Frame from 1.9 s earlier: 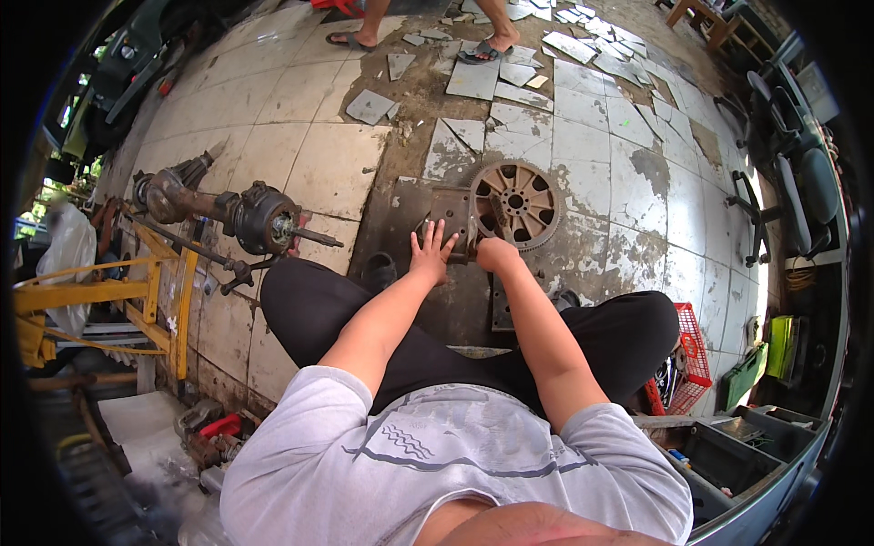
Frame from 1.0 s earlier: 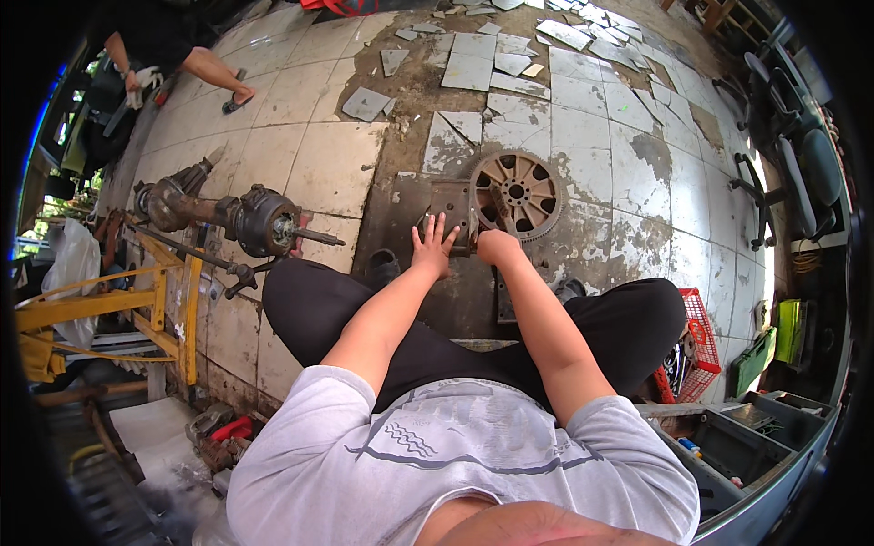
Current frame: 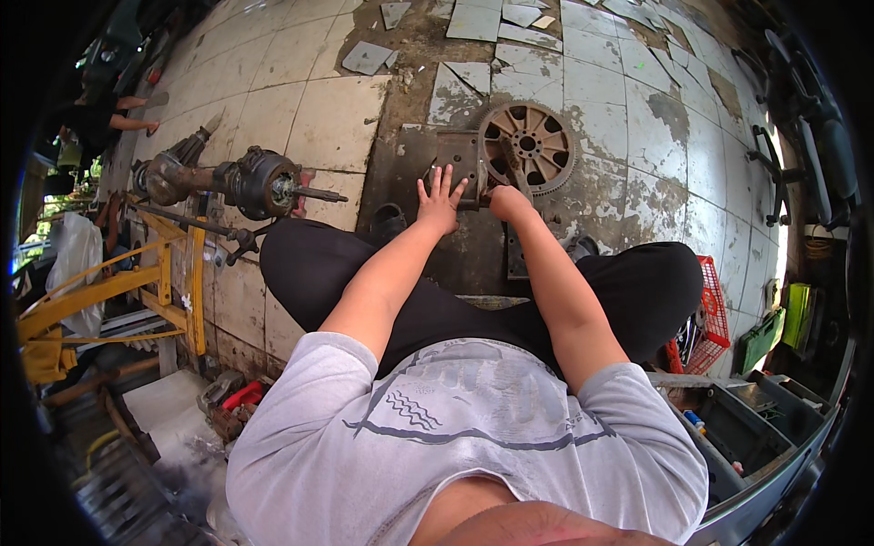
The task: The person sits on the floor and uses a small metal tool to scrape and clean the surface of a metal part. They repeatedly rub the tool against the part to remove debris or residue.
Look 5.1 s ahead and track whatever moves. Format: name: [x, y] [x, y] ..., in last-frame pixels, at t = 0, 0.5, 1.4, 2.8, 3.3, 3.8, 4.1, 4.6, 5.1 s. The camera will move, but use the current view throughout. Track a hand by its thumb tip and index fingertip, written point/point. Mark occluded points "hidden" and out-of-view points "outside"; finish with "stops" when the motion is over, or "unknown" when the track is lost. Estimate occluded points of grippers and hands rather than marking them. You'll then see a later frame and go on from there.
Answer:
reddish-brown sandpaper piece: [488, 197] [501, 163] [486, 194] [485, 190] [485, 194] [484, 189] [483, 187] [487, 193] [490, 194]
right hand: [494, 201]/[493, 198] [518, 168]/[506, 161] [492, 201]/[491, 197] [490, 198]/[492, 198] [491, 196]/[491, 197] [489, 195]/[491, 198] [490, 197]/[493, 200] [491, 201]/[490, 199] [497, 197]/[497, 195]

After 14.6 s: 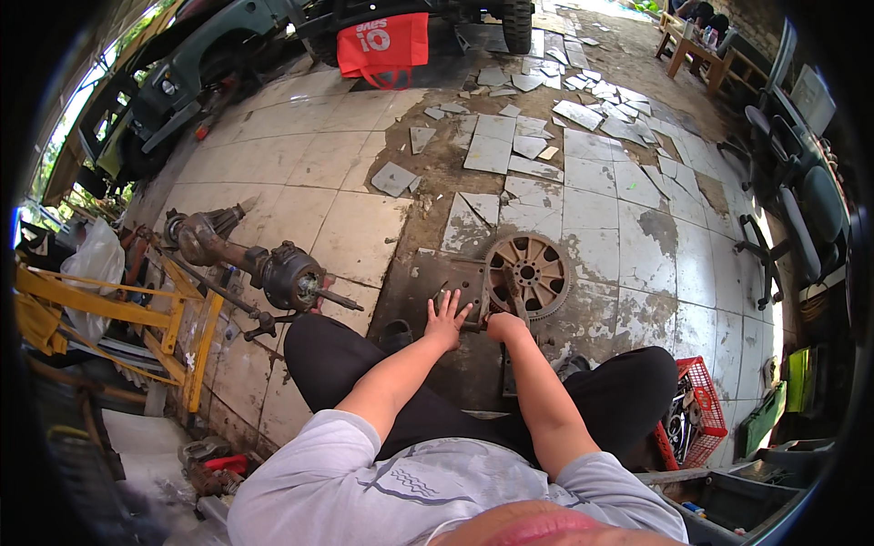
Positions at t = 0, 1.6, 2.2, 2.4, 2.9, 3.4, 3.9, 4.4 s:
reddish-brown sandpaper piece: [488, 319] [492, 299] [494, 311] [495, 317] [497, 317] [496, 316] [497, 312] [487, 316]
right hand: [492, 328]/[491, 328] [504, 295]/[499, 299] [501, 319]/[497, 318] [502, 324]/[499, 321] [502, 321]/[501, 321] [507, 322]/[505, 321] [509, 315]/[500, 308] [498, 316]/[493, 315]

